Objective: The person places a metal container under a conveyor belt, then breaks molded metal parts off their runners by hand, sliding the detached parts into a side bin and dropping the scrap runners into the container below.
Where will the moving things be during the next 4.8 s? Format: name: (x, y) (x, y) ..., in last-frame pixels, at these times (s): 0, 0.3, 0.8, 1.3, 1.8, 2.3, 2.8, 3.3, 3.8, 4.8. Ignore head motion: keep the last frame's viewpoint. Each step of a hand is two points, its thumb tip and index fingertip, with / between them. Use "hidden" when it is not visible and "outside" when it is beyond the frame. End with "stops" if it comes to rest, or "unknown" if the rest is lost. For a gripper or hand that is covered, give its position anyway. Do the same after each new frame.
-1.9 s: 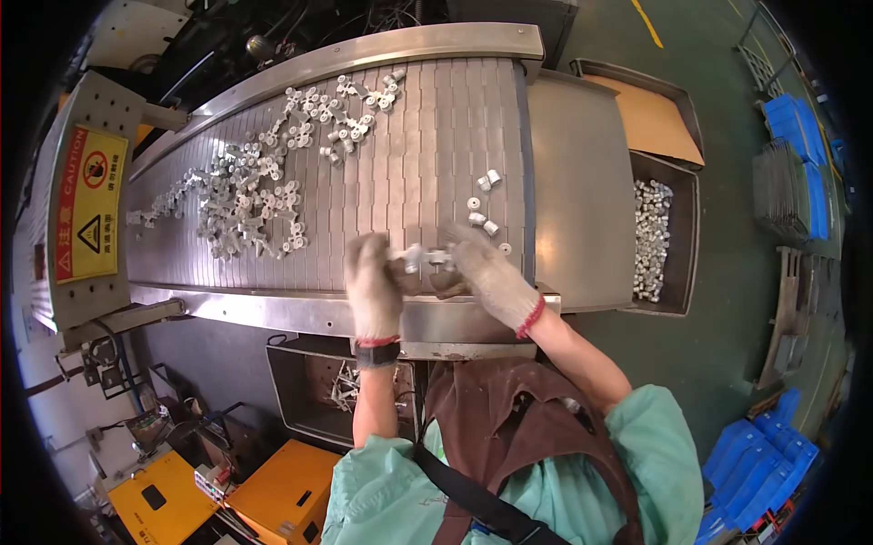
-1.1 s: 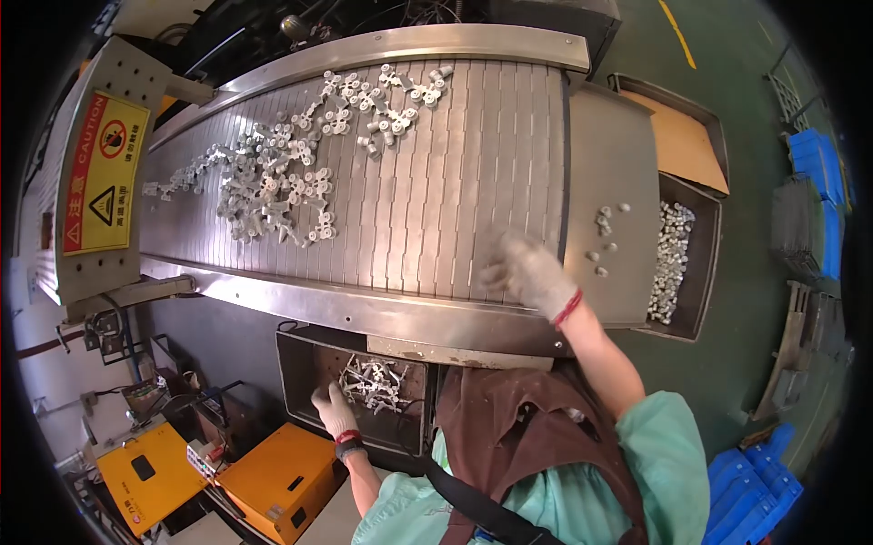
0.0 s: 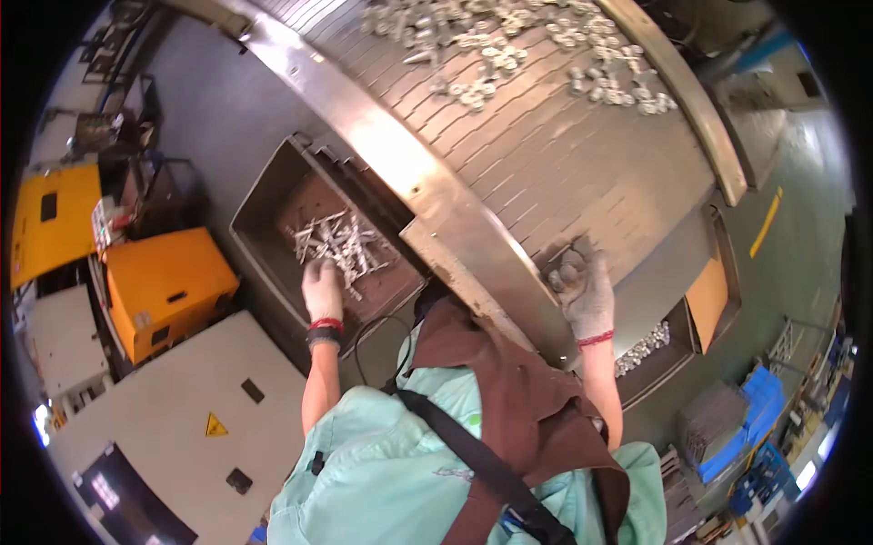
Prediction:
branched metal casting runner: (637, 82) (637, 82) (637, 82) (637, 82) (637, 82) (640, 101) (606, 214) (602, 276) (574, 270) (559, 224)
branched metal casting runner: (600, 86) (600, 86) (598, 105) (595, 126) (591, 149) (525, 96) (529, 68) stops
left hand: (329, 259)/(331, 258) (430, 148)/(429, 139) (678, 94)/(653, 55) (690, 92)/(670, 65) (611, 156)/(608, 150) (549, 99)/(549, 90) (632, 155)/(615, 126) (630, 281)/(618, 260) (604, 254)/(583, 256) (585, 264)/(578, 232)
right hand: (601, 249)/(581, 243) (608, 252)/(598, 259) (616, 256)/(599, 247) (614, 248)/(593, 237) (642, 232)/(626, 219) (657, 134)/(674, 126) (622, 258)/(647, 241) (647, 291)/(633, 287) (647, 289)/(636, 281) (611, 213)/(592, 232)

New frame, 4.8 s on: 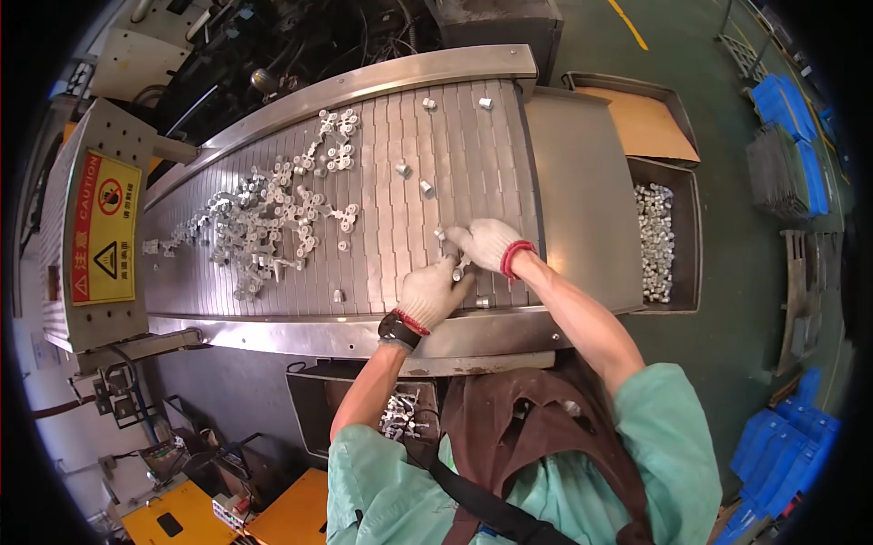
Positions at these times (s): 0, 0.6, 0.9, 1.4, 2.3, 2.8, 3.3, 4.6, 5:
branched metal casting runner: (457, 263) (431, 234) (382, 271) (341, 274) hidden hidden hidden hidden hidden
branched metal casting runner: (334, 214) (334, 214) (334, 214) (334, 214) (334, 214) (334, 214) (328, 207) (449, 248) (455, 266)
small cylindrical metal part: (337, 296) (337, 296) (337, 296) (337, 296) (337, 296) (360, 272) hidden hidden hidden
left hand: (475, 276)/(454, 262) (439, 245)/(430, 256) (391, 271)/(381, 277) (356, 272)/(357, 278) (315, 385)/(304, 388) (357, 276)/(352, 273) (320, 200)/(308, 200) (427, 251)/(405, 232) (448, 274)/(439, 259)
right hand: (447, 231)/(466, 247) (428, 181)/(433, 172) (438, 100)/(453, 75) (399, 227)/(391, 206) (473, 306)/(467, 290) (485, 297)/(478, 280) (449, 255)/(444, 233) (472, 211)/(471, 208) (457, 217)/(465, 231)

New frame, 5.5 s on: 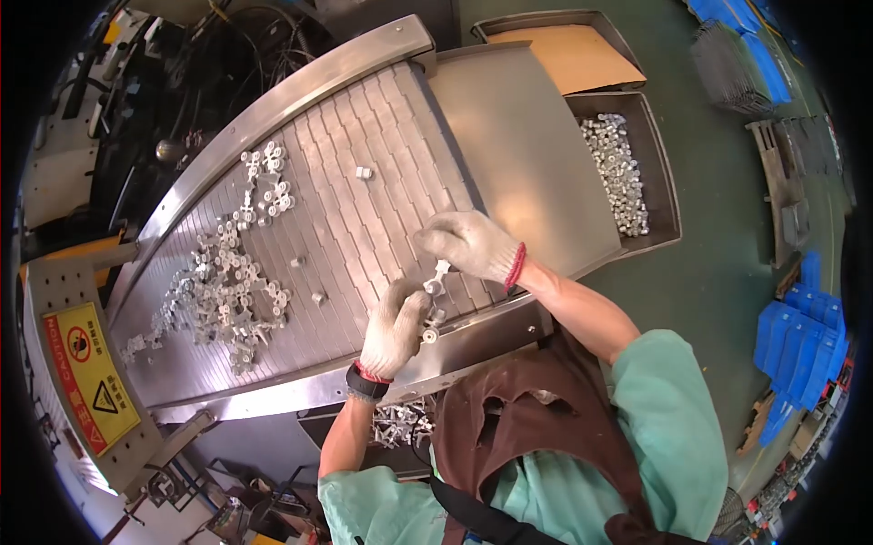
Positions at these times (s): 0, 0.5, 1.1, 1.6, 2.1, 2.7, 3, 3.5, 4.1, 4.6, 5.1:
branched metal casting runner: (435, 289) (426, 282) (436, 308) (438, 281) (415, 289) (370, 304) (316, 429) hidden hidden hidden hidden
small cylindrical metal part: (297, 262) (297, 262) (297, 262) (297, 262) (297, 262) (297, 262) (297, 262) (297, 262) (325, 247) hidden hidden
left hand: (420, 292)/(427, 293) (403, 281)/(427, 284) (409, 310)/(424, 312) (369, 280)/(372, 259) (369, 298)/(387, 303) (313, 307)/(328, 299) (292, 445)/(302, 438) (314, 397)/(294, 396) (344, 244)/(331, 234) (282, 272)/(303, 259) (225, 335)/(244, 319)
right hand: (421, 237)/(429, 247) (421, 220)/(419, 225) (408, 268)/(421, 273) (465, 220)/(456, 234) (432, 272)/(426, 291) (401, 294)/(394, 287) (406, 251)/(408, 241) (358, 240)/(349, 201) (407, 230)/(408, 205) (359, 228)/(360, 194) (246, 204)/(240, 184)

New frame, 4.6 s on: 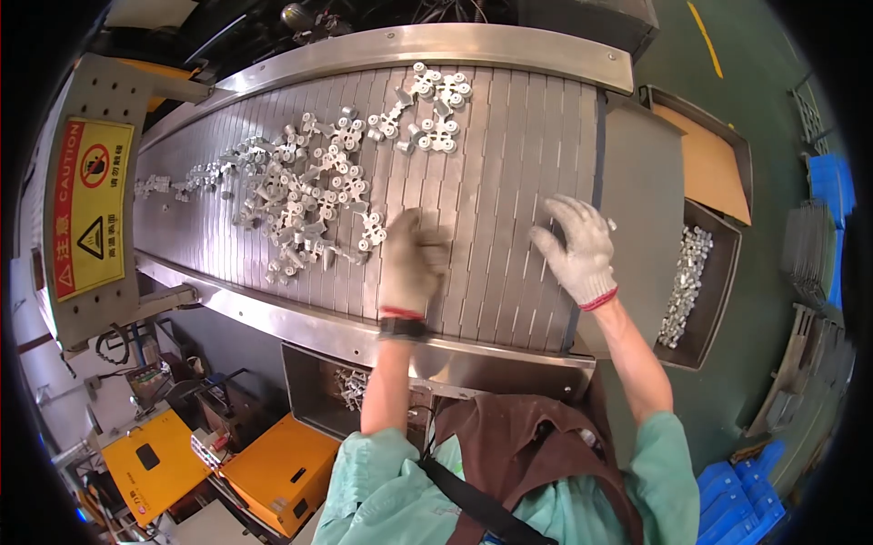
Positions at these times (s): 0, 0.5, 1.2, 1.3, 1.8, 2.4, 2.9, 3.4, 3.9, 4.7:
branched metal casting runner: (445, 112) (446, 100) (484, 257) (479, 264) (477, 298) (498, 288) (496, 307) (518, 300) (518, 315) (460, 311)
left hand: (413, 217)/(437, 215) (285, 237)/(318, 233) (488, 279)/(474, 258) (477, 276)/(470, 265) (439, 286)/(448, 278) (469, 283)/(478, 286) (482, 290)/(496, 301) (516, 308)/(510, 301) (508, 317)/(509, 308) (423, 253)/(449, 266)
right hand: (532, 231)/(548, 200) (413, 122)/(415, 96) (511, 248)/(514, 221) (518, 257)/(523, 228) (514, 296)/(516, 279) (531, 273)/(520, 264) (536, 253)/(522, 278) (542, 243)/(531, 270) (562, 276)/(541, 291) (477, 357)/(479, 340)

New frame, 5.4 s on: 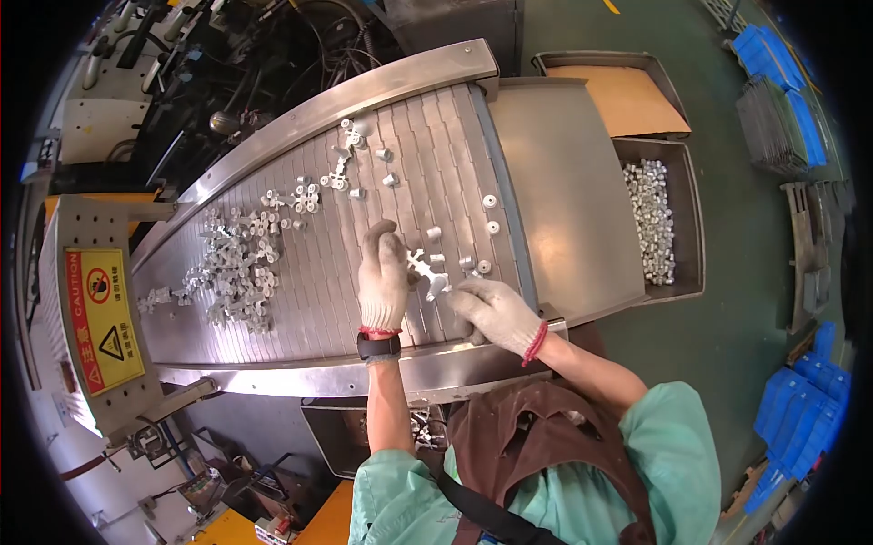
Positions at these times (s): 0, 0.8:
branched metal casting runner: (430, 275) (438, 310)
left hand: (384, 233)/(395, 229) (308, 295)/(339, 281)
right hand: (450, 293)/(446, 304) (442, 328)/(446, 348)

